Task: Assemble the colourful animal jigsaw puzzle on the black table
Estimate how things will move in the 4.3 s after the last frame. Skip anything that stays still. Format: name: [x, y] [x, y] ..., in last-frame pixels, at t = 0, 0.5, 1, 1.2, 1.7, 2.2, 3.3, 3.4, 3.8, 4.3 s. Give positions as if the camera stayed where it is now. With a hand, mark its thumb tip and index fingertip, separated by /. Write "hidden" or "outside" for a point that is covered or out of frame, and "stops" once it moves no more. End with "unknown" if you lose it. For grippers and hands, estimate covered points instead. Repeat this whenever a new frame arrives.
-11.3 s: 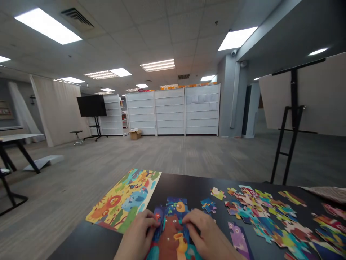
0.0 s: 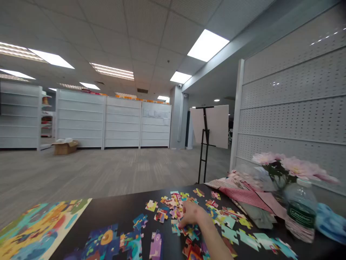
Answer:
blue puzzle edge piece: [140, 221] [140, 221] [140, 221] [138, 224] [131, 233] [123, 222] [139, 220] stops
right hand: [185, 226]/[186, 215] [171, 213]/[174, 206] [129, 243]/[133, 233] outside/[117, 245] [127, 229]/[125, 218] [122, 217]/[119, 217] [154, 187]/[150, 188] [165, 188]/[161, 190] [161, 221]/[160, 210] [158, 219]/[149, 209]

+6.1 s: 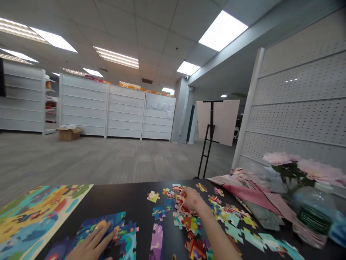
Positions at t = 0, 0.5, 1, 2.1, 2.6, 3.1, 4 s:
blue puzzle edge piece: [159, 213] [159, 213] [159, 213] [140, 223] [151, 221] stops
navy puzzle corner piece: [212, 224] [212, 224] [212, 224] [212, 224] [212, 224] [196, 209] [80, 224]
dark blue speckled puzzle piece: [169, 204] [169, 204] [168, 204] [162, 209] stops
right hand: [186, 200]/[181, 197] [184, 214]/[178, 200] [175, 205]/[169, 199] [142, 225]/[137, 216] [173, 208]/[164, 205] [193, 211]/[193, 208] [81, 221]/[80, 216]

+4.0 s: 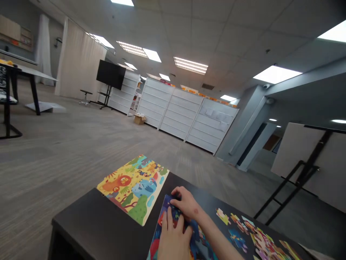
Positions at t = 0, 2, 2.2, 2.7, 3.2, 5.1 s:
left hand: [201, 252]/[190, 230] [193, 244]/[189, 231] [191, 244]/[188, 230] outside outside unknown
right hand: [173, 201]/[171, 196] outside outside unknown

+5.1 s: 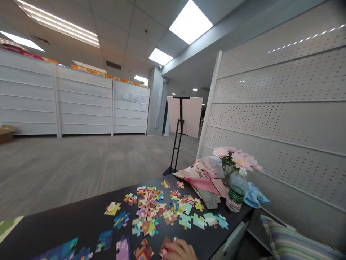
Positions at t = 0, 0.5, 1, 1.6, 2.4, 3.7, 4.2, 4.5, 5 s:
dark blue speckled puzzle piece: [121, 220] [121, 220] [120, 220] [88, 236] [88, 233] [123, 216] [109, 220] [106, 229] [110, 227]

